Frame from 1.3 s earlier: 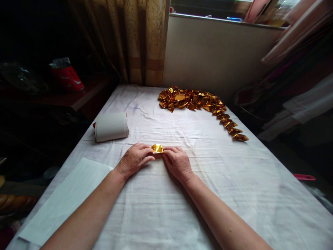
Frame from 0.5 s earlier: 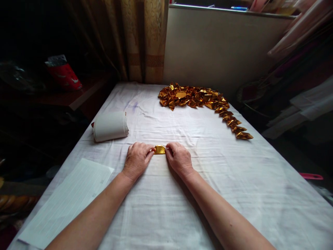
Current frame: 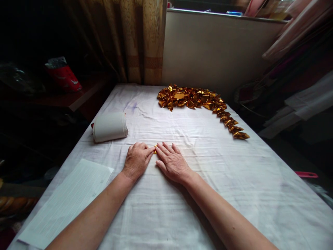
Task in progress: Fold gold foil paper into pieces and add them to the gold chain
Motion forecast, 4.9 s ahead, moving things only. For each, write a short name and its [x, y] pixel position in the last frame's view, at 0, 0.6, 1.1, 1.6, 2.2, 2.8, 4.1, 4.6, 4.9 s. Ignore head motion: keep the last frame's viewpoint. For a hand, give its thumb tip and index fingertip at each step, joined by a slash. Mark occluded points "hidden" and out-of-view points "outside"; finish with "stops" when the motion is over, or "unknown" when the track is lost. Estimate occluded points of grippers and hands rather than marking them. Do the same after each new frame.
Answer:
left hand: [153, 152]/[155, 150] [153, 156]/[153, 150] [153, 150]/[151, 150] [152, 151]/[149, 151] [158, 166]/[160, 154] [157, 167]/[159, 155] [157, 166]/[159, 154] [155, 155]/[157, 152] [156, 154]/[158, 148]
right hand: [157, 161]/[154, 148] [164, 158]/[161, 147] [164, 152]/[161, 148] [164, 148]/[167, 150] [163, 164]/[160, 151] [164, 163]/[163, 148] [164, 164]/[164, 150] [167, 153]/[168, 145] [163, 148]/[163, 140]

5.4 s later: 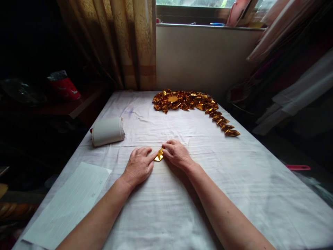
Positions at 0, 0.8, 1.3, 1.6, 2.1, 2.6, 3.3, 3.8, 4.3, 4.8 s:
small folded gold foil piece: [159, 155] [159, 154] [161, 147] [160, 147] [159, 148] [158, 149] [156, 150] [155, 148] [156, 147] [162, 145]
left hand: [152, 161]/[159, 153] [154, 156]/[155, 154] [155, 148]/[155, 148] [154, 148]/[154, 148] [153, 150]/[154, 146] [150, 149]/[151, 149] [148, 148]/[149, 148] [148, 148]/[149, 149] [148, 147]/[150, 150] [153, 148]/[152, 149]
right hand: [163, 150]/[161, 148] [165, 153]/[166, 152] [166, 147]/[164, 148] [166, 147]/[164, 149] [165, 148]/[162, 147] [164, 147]/[162, 146] [163, 148]/[161, 151] [162, 148]/[160, 151] [164, 148]/[163, 149] [172, 145]/[171, 147]

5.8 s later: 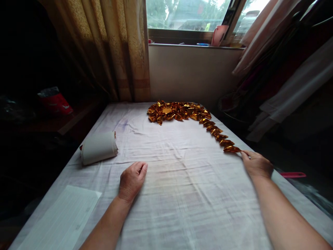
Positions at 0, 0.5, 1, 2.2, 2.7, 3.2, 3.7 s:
left hand: [145, 165]/[146, 168] [145, 165]/[146, 168] [144, 164]/[146, 168] [111, 154]/[96, 144] [107, 156]/[105, 147] [105, 155]/[108, 149] [103, 155]/[104, 146]
right hand: [242, 152]/[242, 150] [240, 151]/[240, 150] [241, 155]/[242, 149] [183, 153]/[179, 151] stops

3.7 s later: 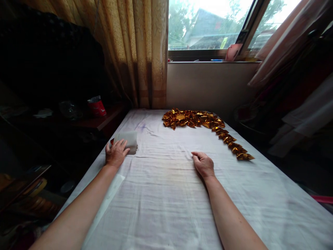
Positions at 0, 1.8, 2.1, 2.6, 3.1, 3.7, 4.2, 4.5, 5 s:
gold foil sheet with white backing: hidden [125, 140] [125, 140] [125, 139] [125, 139] [168, 165] [169, 169] [169, 166] [165, 168]
left hand: [127, 148]/[127, 142] [128, 146]/[125, 137] [130, 146]/[123, 137] [136, 144]/[126, 138] [128, 139]/[125, 136] [168, 161]/[168, 155] [166, 166]/[166, 158] [166, 164]/[166, 157] [162, 166]/[163, 164]
right hand: [195, 156]/[191, 154] [194, 156]/[190, 154] [194, 156]/[190, 154] [194, 156]/[190, 154] [194, 156]/[190, 154] [189, 158]/[184, 154] [183, 170]/[174, 160] [184, 180]/[175, 165] [178, 177]/[174, 178]

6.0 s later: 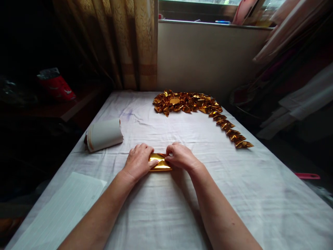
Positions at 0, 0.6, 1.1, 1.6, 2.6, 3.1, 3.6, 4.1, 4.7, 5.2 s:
left hand: [156, 160]/[153, 155] [157, 156]/[155, 159] [157, 156]/[156, 159] [150, 152]/[149, 154] [147, 153]/[148, 153] [151, 155]/[150, 155] [154, 158]/[149, 155] [153, 157]/[150, 153] [153, 156]/[151, 152] [155, 160]/[154, 161]
right hand: [166, 158]/[167, 157] [165, 155]/[164, 151] [164, 154]/[164, 155] [167, 153]/[169, 154] [166, 150]/[165, 153] [164, 151]/[162, 153] [163, 151]/[163, 152] [163, 150]/[163, 152] [160, 153]/[161, 153] [160, 152]/[160, 155]

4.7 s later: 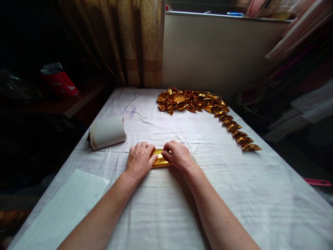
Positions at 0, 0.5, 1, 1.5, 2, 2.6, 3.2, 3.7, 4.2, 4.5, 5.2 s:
left hand: [156, 155]/[154, 151] [158, 160]/[158, 161] [160, 165]/[157, 162] [151, 166]/[156, 161] [172, 187]/[171, 167] [153, 189]/[152, 167] [152, 186]/[153, 167] [154, 169]/[154, 167] [153, 163]/[153, 164] [150, 160]/[149, 162] [152, 158]/[148, 162]
right hand: [164, 152]/[165, 152] [164, 152]/[164, 154] [164, 164]/[166, 162] [171, 165]/[170, 164] [170, 164]/[170, 163] [176, 163]/[170, 162] [170, 183]/[166, 165] [169, 168]/[169, 166] [169, 163]/[167, 164] [170, 159]/[171, 162] [170, 157]/[173, 161]

